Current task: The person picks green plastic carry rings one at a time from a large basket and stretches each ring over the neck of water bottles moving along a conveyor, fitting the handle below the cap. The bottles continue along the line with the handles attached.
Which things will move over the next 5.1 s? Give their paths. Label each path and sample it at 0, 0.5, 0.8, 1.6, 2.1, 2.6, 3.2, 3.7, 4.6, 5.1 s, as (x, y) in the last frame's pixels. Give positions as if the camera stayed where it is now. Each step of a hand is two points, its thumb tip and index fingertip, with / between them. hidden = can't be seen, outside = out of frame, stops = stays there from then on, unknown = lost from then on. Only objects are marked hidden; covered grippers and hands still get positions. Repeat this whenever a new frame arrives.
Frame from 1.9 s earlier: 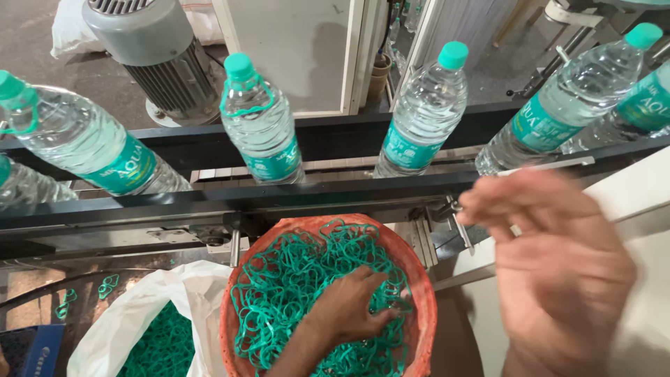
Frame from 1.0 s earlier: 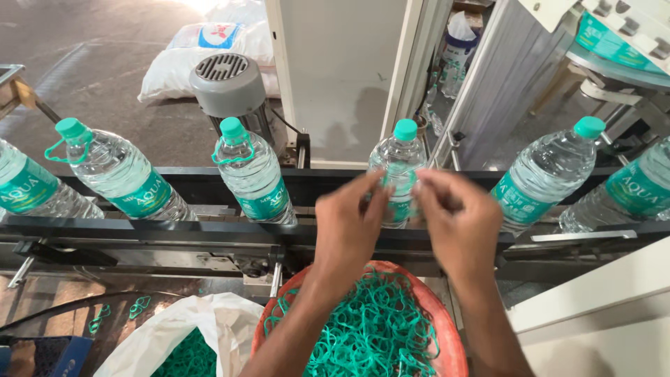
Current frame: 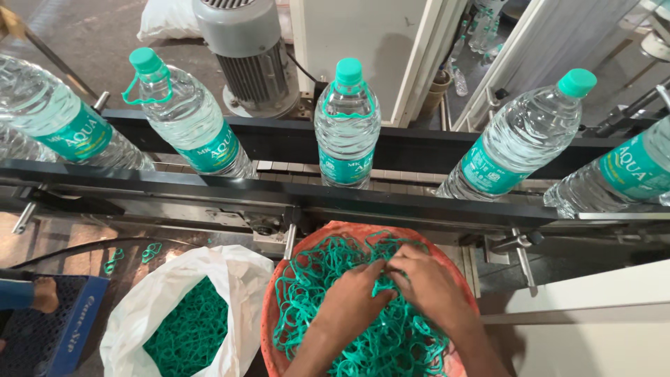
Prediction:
green plastic carry ring: hidden (391, 272) (396, 253) (436, 83) (428, 91) (399, 90) (447, 81) (448, 116) stops
green plastic carry ring: hidden hidden hidden hidden (457, 134) hidden hidden (618, 111) (643, 122) (580, 196)
left hand: (388, 290)/(381, 269) (375, 279)/(376, 272) (384, 260)/(383, 247) (422, 79)/(425, 48) (392, 86)/(392, 62) (377, 63)/(370, 36) (417, 54)/(411, 40) (528, 129)/(506, 120) (548, 69)/(538, 58) (507, 165)/(497, 142)
right hand: (394, 276)/(392, 268) (409, 282)/(410, 269) (404, 267)/(408, 249) (440, 86)/(441, 71) (455, 122)/(450, 104) (379, 77)/(379, 63) (414, 82)/(408, 68) (553, 110)/(564, 94) (521, 99)/(517, 76) (485, 273)/(485, 265)

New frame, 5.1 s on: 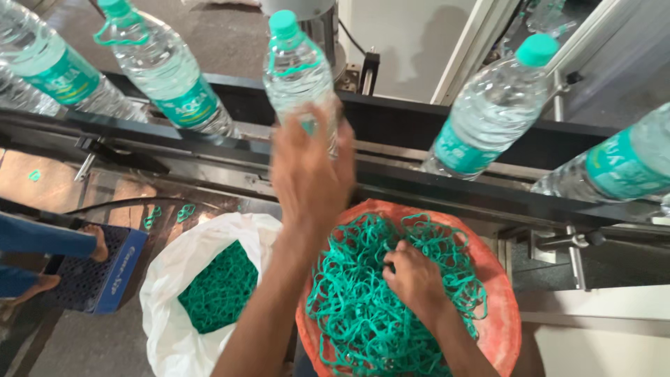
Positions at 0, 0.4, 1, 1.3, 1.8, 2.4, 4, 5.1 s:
green plastic carry ring: (388, 264) (460, 200) (461, 106) (441, 111) (356, 142) stops
green plastic carry ring: hidden hidden hidden hidden (389, 270) (522, 165) hidden (439, 167)
left hand: (350, 128)/(335, 96) (445, 194)/(449, 178) (514, 57)/(525, 5) (496, 60)/(500, 11) (436, 173)/(430, 137) (529, 159)/(518, 130) (462, 231)/(464, 233) (511, 246)/(507, 239)
right hand: (378, 262)/(382, 253) (465, 221)/(475, 194) (478, 76)/(481, 57) (459, 86)/(456, 61) (364, 269)/(371, 260) (536, 165)/(538, 154) (487, 230)/(486, 217) (480, 270)/(481, 265)

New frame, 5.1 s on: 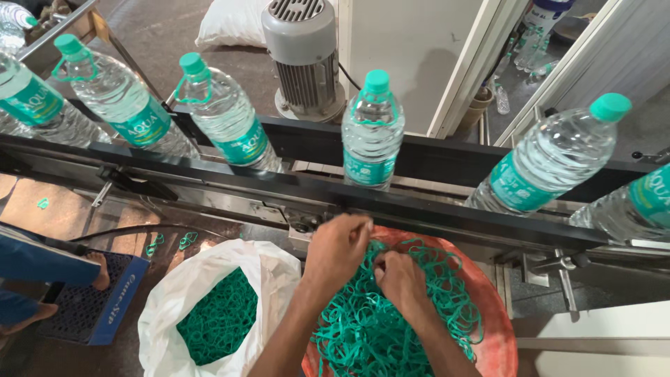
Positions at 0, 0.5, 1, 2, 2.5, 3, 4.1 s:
green plastic carry ring: hidden (420, 261) (438, 281) (504, 130) (493, 139) stops
green plastic carry ring: hidden hidden hidden hidden hidden (524, 293) (405, 141)
left hand: (372, 222)/(372, 216) (414, 266)/(412, 254) (435, 271)/(433, 263) (544, 131)/(540, 107) (539, 177)/(527, 152) (553, 300)/(544, 285) outside
right hand: (371, 263)/(373, 258) (431, 283)/(432, 279) (446, 297)/(449, 291) (546, 140)/(549, 127) (524, 256)/(520, 249) (548, 297)/(543, 295) (629, 311)/(623, 300)

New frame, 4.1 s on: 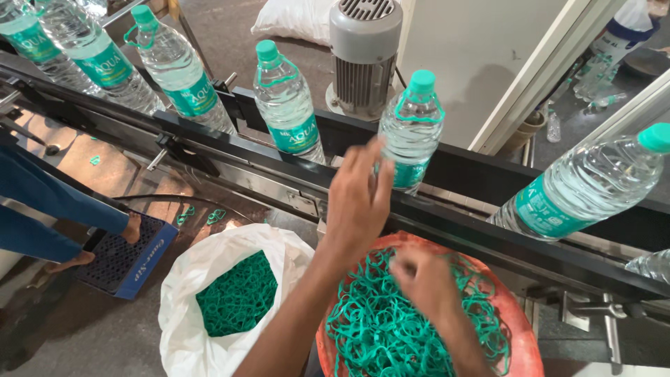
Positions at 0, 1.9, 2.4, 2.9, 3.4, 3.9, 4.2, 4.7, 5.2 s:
green plastic carry ring: hidden hidden (506, 270) (634, 186) (493, 171) stops
green plastic carry ring: hidden hidden hidden hidden hidden (454, 280) (485, 281) (574, 233) (541, 178)

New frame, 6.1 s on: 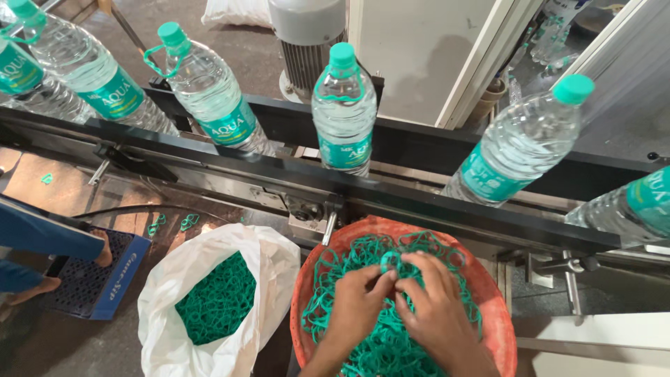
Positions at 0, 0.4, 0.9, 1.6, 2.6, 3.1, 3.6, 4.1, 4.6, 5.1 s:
green plastic carry ring: (392, 264) (526, 134) (378, 109) stops
green plastic carry ring: hidden hidden hidden (505, 242) (524, 150) (499, 124) stops
left hand: (396, 270)/(396, 281) (489, 129)/(490, 126) (391, 195)/(388, 166) (492, 237)/(501, 209) (491, 174)/(512, 147) outside outside (657, 139)/(653, 130) (629, 138)/(633, 112) (602, 143)/(612, 116)
right hand: (397, 291)/(402, 279) (538, 144)/(543, 130) (430, 228)/(428, 221) (522, 240)/(506, 240) (529, 187)/(539, 167) outside outside outside (659, 137)/(668, 123) (564, 234)/(563, 230)

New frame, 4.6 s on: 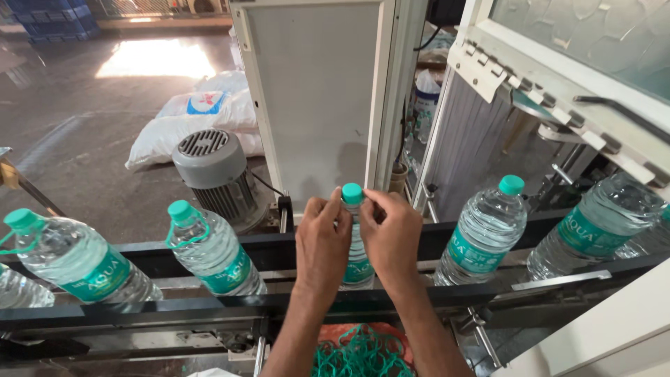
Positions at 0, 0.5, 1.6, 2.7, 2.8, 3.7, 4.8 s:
green plastic carry ring: hidden hidden (566, 227) (480, 180) (472, 183) (458, 196) (458, 196)
green plastic carry ring: hidden hidden hidden hidden hidden (506, 319) (549, 187)
left hand: (344, 209)/(338, 188) (328, 217)/(327, 194) (489, 225)/(495, 217) (462, 177)/(443, 167) (455, 183)/(446, 172) (523, 332)/(504, 318) (560, 258)/(549, 248)
right hand: (366, 202)/(367, 190) (367, 298)/(372, 293) (527, 240)/(526, 217) (473, 173)/(465, 168) (463, 173)/(455, 166) (512, 330)/(509, 320) (549, 308)/(539, 299)

